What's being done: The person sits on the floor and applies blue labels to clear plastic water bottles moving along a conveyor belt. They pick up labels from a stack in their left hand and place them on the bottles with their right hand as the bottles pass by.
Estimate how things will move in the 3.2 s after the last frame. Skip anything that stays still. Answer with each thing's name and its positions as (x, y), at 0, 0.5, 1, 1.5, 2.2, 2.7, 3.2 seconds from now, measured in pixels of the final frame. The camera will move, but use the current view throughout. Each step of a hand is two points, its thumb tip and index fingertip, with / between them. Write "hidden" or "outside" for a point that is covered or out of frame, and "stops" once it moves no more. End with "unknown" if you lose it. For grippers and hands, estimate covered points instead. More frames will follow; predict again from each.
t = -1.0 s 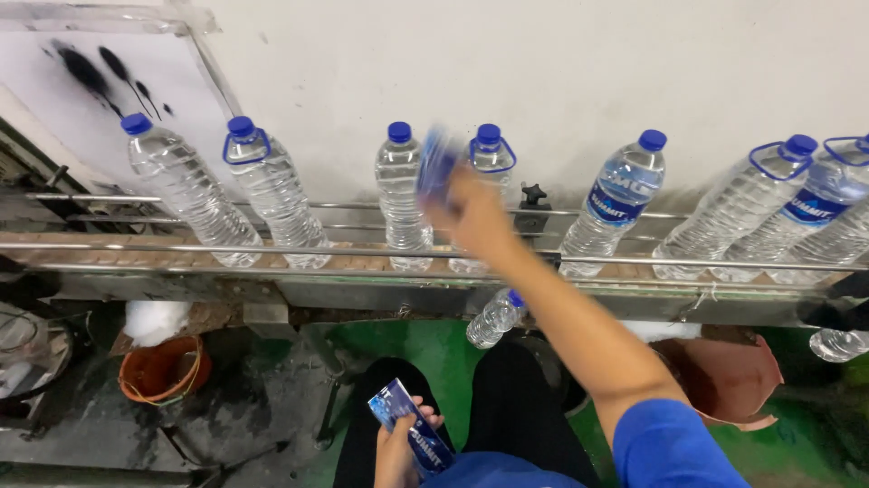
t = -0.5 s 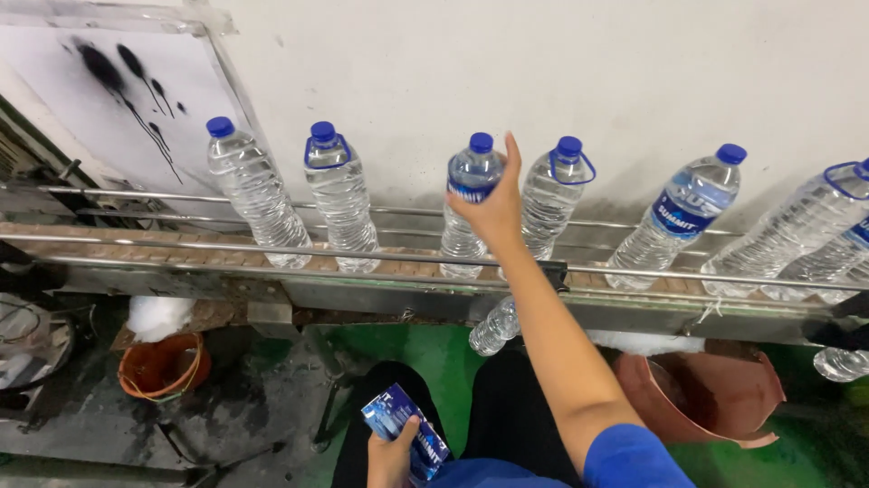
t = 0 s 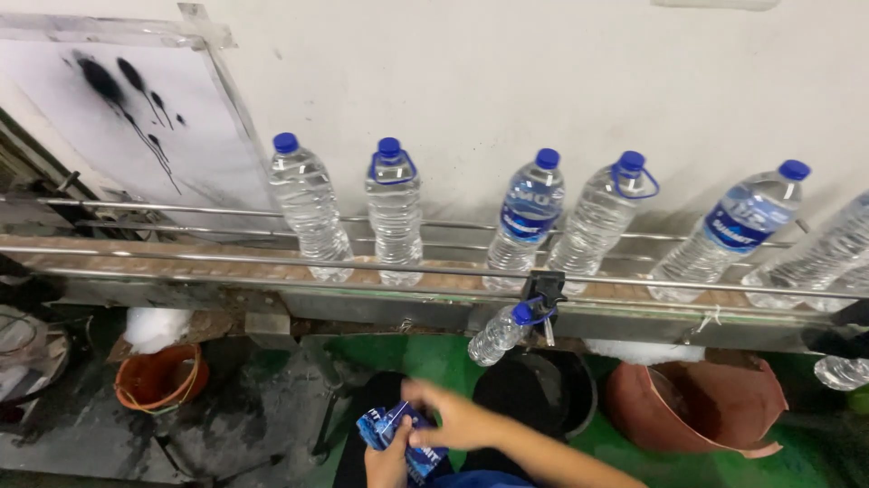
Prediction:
stack of blue labels: (399, 441) (410, 442) (399, 442) (409, 436) (425, 422) (428, 433) (425, 436)
blue sleeve label: hidden (483, 140) (513, 176) (576, 177) (663, 218) stops
blue sleeve label: hidden hidden hidden hidden hidden (666, 133) (674, 190)
left hand: (408, 418)/(403, 422) (418, 428)/(416, 413) (409, 426)/(406, 428) (420, 421)/(418, 422) (441, 396)/(436, 390) (437, 420)/(444, 407) (432, 431)/(437, 415)
right hand: (411, 441)/(402, 392) (455, 173)/(463, 173) (495, 203)/(535, 134) (547, 188)/(633, 128) (447, 410)/(438, 370) (639, 157)/(655, 168) (648, 196)/(749, 164)

